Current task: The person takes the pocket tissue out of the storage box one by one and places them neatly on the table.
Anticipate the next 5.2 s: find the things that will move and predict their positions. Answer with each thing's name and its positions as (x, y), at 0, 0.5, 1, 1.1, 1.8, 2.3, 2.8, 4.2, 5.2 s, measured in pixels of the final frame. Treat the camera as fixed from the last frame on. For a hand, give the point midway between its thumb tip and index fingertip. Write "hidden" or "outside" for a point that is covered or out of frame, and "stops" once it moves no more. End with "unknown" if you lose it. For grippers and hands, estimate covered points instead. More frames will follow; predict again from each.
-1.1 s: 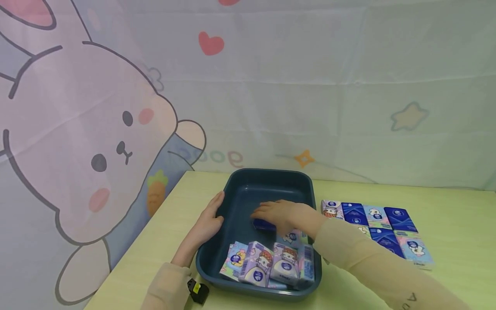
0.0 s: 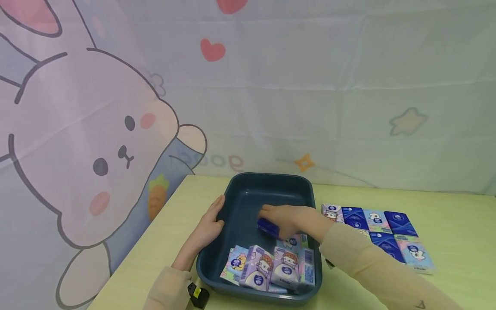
dark blue pocket tissue pack: (269, 227) (277, 225) (286, 227) (287, 229) (299, 227) (308, 230) (321, 232) (340, 254) (342, 266)
right hand: (267, 222) (275, 219) (278, 223) (279, 224) (289, 223) (298, 225) (311, 226) (329, 247) (329, 259)

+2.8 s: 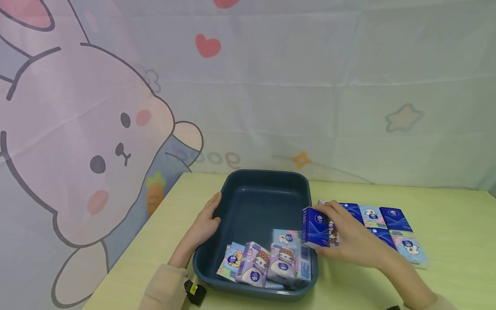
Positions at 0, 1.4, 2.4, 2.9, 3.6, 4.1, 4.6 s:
dark blue pocket tissue pack: (316, 228) (336, 250) (338, 262) (337, 265) stops
right hand: (306, 223) (324, 244) (325, 255) (324, 259) (323, 258) (323, 256) (324, 244)

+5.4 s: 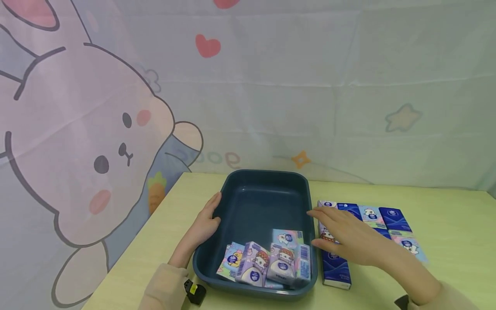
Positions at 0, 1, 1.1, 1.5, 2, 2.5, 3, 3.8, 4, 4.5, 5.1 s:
light blue cartoon tissue pack: (288, 239) (288, 239) (288, 239) (288, 239) (286, 239) (283, 234) (284, 229) (288, 220) (291, 223) (299, 227) (308, 235)
right hand: (304, 222) (283, 220) (283, 222) (276, 227) (277, 233) (280, 227) (279, 224) (285, 216) (286, 218) (293, 223) (301, 231)

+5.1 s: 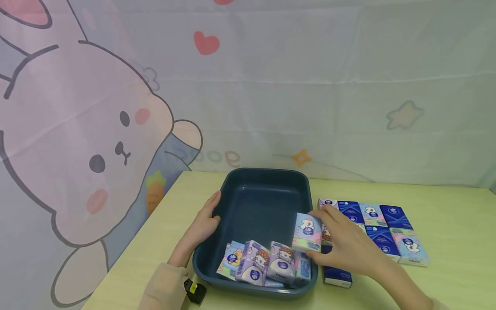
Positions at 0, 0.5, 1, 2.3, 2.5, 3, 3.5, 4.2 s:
light blue cartoon tissue pack: (308, 233) (313, 242) (331, 254) (361, 262) (365, 265) stops
right hand: (301, 229) (308, 237) (321, 247) (348, 255) (352, 258) (353, 261) stops

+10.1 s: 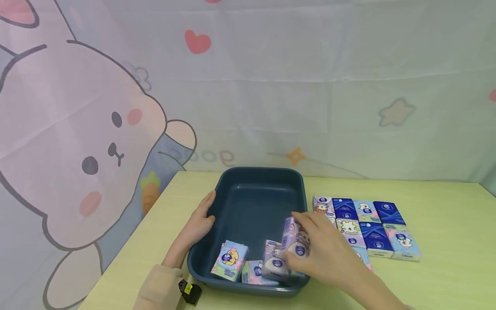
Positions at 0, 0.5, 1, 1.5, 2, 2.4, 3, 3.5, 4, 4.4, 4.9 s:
purple cartoon tissue pack: (295, 239) (308, 236) (331, 238) (354, 248) (366, 257) (374, 259) (385, 262) stops
right hand: (283, 228) (295, 224) (315, 229) (336, 238) (347, 246) (354, 246) (362, 251) (364, 255) (364, 258) (360, 260) (357, 260)

